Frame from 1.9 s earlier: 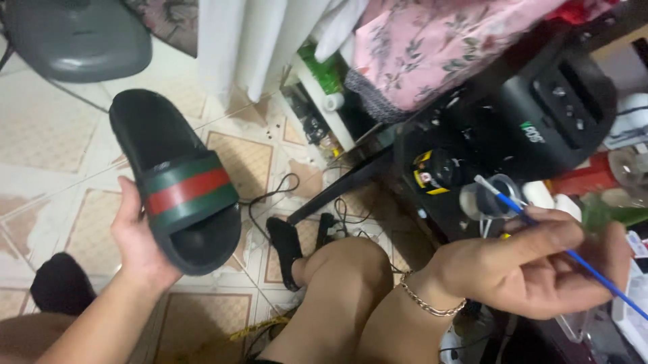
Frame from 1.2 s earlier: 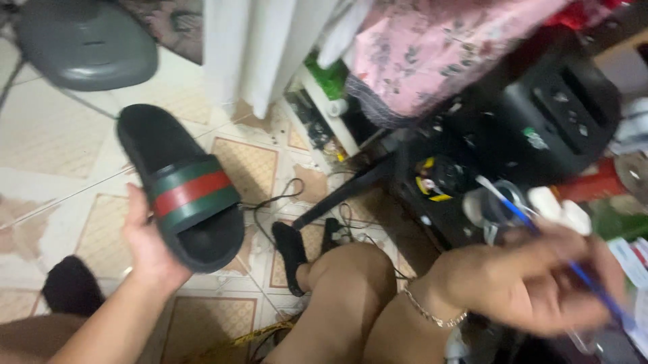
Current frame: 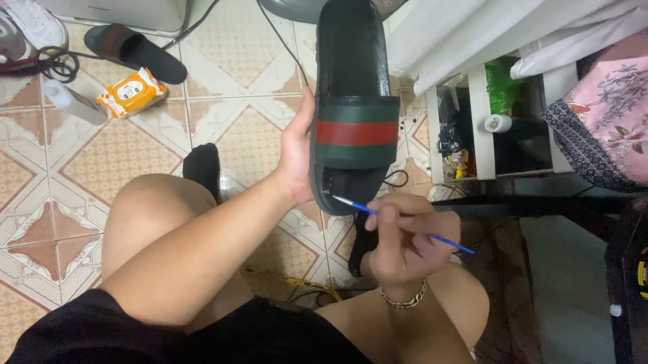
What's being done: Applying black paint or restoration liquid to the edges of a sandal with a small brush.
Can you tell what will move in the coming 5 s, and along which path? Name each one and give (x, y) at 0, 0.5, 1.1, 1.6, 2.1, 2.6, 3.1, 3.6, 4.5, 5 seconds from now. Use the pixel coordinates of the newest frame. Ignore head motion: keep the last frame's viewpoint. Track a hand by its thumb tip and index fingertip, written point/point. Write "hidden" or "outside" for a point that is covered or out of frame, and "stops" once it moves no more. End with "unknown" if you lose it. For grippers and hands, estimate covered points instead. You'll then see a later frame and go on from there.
black slide sandal with green and red strap: (353, 111) (354, 112) (322, 105) (320, 105) (312, 103) (310, 102) (306, 100) (296, 99) stops
small blue paintbrush: (402, 223) (397, 223) (382, 227) (368, 224) (382, 225) (370, 222) (384, 224) (377, 214) (383, 212) (389, 217)
left hand: (303, 87)/(363, 100) (301, 89)/(363, 102) (284, 90)/(339, 97) (280, 96)/(326, 96) (273, 100)/(320, 96) (271, 102)/(319, 96) (265, 102)/(316, 96) (255, 100)/(309, 90) stops
right hand: (384, 206)/(409, 215) (379, 204)/(403, 215) (360, 211)/(378, 218) (346, 208)/(369, 220) (363, 206)/(385, 216) (348, 207)/(371, 217) (364, 206)/(385, 213) (356, 202)/(379, 213) (367, 199)/(390, 209) (372, 200)/(393, 206)

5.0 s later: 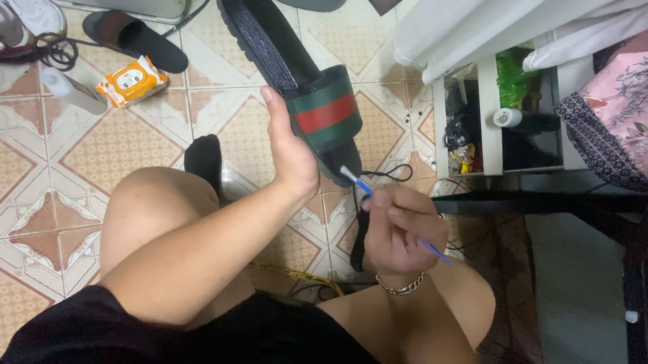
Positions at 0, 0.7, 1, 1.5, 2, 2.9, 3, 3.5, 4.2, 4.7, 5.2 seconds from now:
black slide sandal with green and red strap: (302, 89) (314, 90) (351, 118) (342, 128) (358, 108) (359, 109) (362, 111) (364, 113) (357, 109) (340, 101) (333, 98)
small blue paintbrush: (395, 214) (565, 290) outside outside (457, 231) (416, 224) (418, 220) (415, 224) (407, 224) (403, 232) (397, 242)
left hand: (261, 92)/(315, 83) (272, 84)/(322, 77) (312, 90)/(362, 100) (306, 98)/(354, 117) (306, 86)/(372, 103) (308, 83)/(370, 101) (309, 86)/(369, 104) (312, 85)/(372, 105) (306, 83)/(365, 97) (291, 82)/(354, 92) (284, 82)/(347, 87)
right hand: (377, 196)/(399, 203) (565, 261)/(611, 293) outside outside (443, 208)/(469, 223) (403, 203)/(425, 217) (405, 198)/(426, 211) (401, 200)/(424, 213) (388, 207)/(414, 221) (378, 215)/(406, 225) (374, 225)/(400, 234)

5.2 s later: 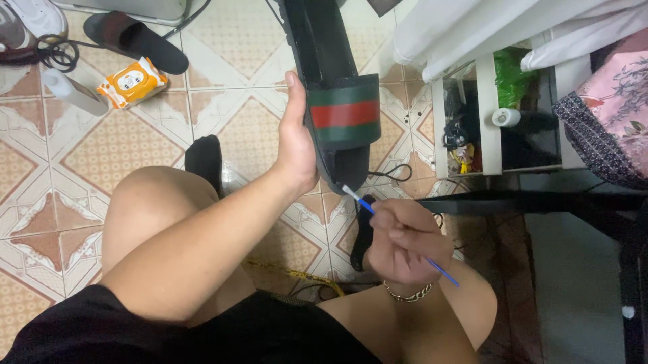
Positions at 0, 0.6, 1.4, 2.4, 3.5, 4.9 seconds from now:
black slide sandal with green and red strap: (334, 91) (330, 88) (331, 89) (314, 79) (316, 81) (331, 86)
small blue paintbrush: (400, 235) (416, 231) (421, 229) (416, 238) (398, 240) (419, 238)
left hand: (284, 75)/(348, 80) (277, 71)/(342, 76) (276, 73)/(345, 80) (252, 76)/(325, 67) (249, 73)/(332, 63) (265, 69)/(342, 64)
right hand: (377, 218)/(403, 227) (394, 212)/(420, 224) (402, 212)/(430, 224) (392, 224)/(397, 234) (372, 228)/(394, 234) (397, 222)/(420, 228)

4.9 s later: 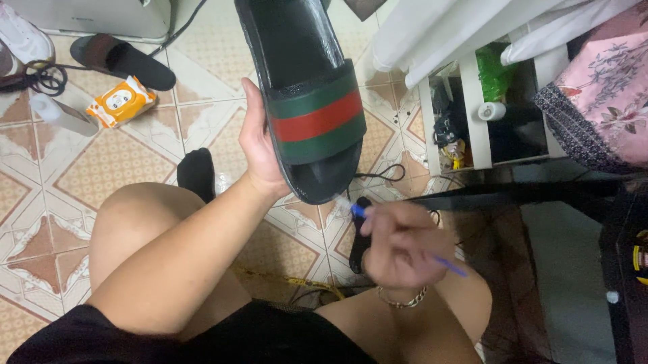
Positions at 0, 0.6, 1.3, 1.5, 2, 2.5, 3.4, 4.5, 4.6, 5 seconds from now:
black slide sandal with green and red strap: (307, 93) (293, 88) (294, 87) (293, 86) (292, 85) (295, 88) (304, 94) (316, 101) (315, 103) (320, 106)
small blue paintbrush: (401, 236) (388, 243) (400, 239) (387, 251) (397, 241) (392, 244) (422, 224) (409, 217) (393, 225) (388, 219)
left hand: (241, 80)/(316, 71) (227, 81)/(305, 70) (228, 83)/(304, 73) (226, 82)/(302, 73) (230, 82)/(304, 72) (233, 82)/(308, 74) (241, 78)/(319, 75) (254, 81)/(329, 82) (255, 82)/(331, 84) (260, 84)/(333, 87)
right hand: (379, 222)/(401, 226) (370, 225)/(397, 239) (383, 212)/(405, 230) (363, 258)/(380, 254) (381, 227)/(402, 238) (366, 235)/(389, 245) (415, 203)/(434, 225) (389, 199)/(410, 207) (370, 212)/(389, 220) (374, 205)/(393, 218)

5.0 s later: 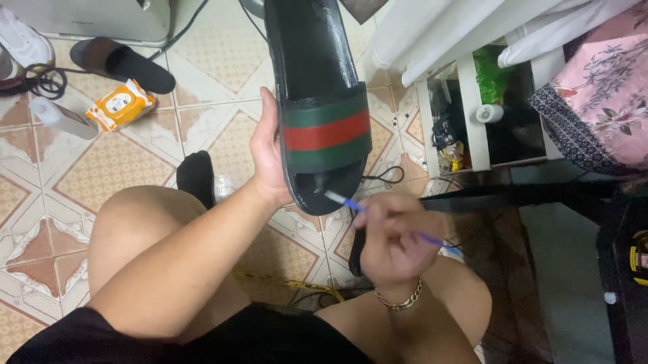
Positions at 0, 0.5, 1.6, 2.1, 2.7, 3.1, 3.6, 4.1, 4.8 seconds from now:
small blue paintbrush: (388, 219) (384, 228) (441, 213) (439, 204) (436, 228) (446, 219) (442, 240) (439, 231) (443, 240)
left hand: (260, 86)/(333, 88) (268, 91)/(337, 94) (265, 90)/(336, 96) (275, 87)/(350, 95) (295, 98)/(358, 103) (301, 98)/(364, 108) (293, 95)/(363, 105) (296, 94)/(363, 106) (281, 83)/(367, 106)
right hand: (374, 206)/(392, 219) (362, 215)/(383, 223) (434, 194)/(452, 209) (430, 187)/(443, 208) (428, 205)/(451, 225) (436, 197)/(458, 215) (432, 213)/(453, 232) (428, 207)/(454, 224) (431, 212)/(453, 228)

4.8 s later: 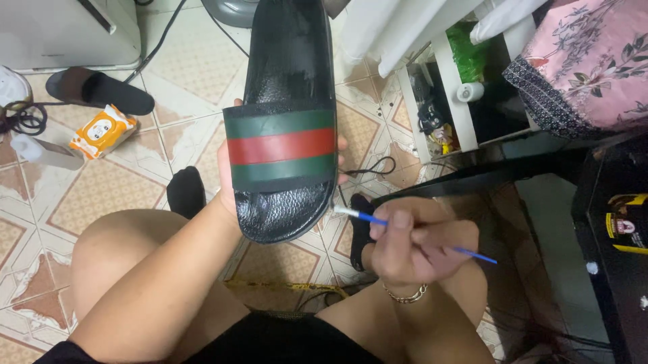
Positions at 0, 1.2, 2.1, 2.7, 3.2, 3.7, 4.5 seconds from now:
black slide sandal with green and red strap: (285, 123) (291, 121) (295, 128) (244, 117) (234, 114) stops
small blue paintbrush: (414, 235) outside (442, 247) (340, 199) (329, 187) (328, 191) (318, 198)
left hand: (239, 97)/(325, 109) (242, 103)/(307, 108) (243, 115)/(307, 116) (205, 125)/(250, 105) (201, 128)/(246, 108) stops
right hand: (400, 208)/(422, 221) outside outside (319, 187)/(339, 191) (312, 177)/(331, 181) (308, 176)/(325, 181) (297, 188)/(313, 193)

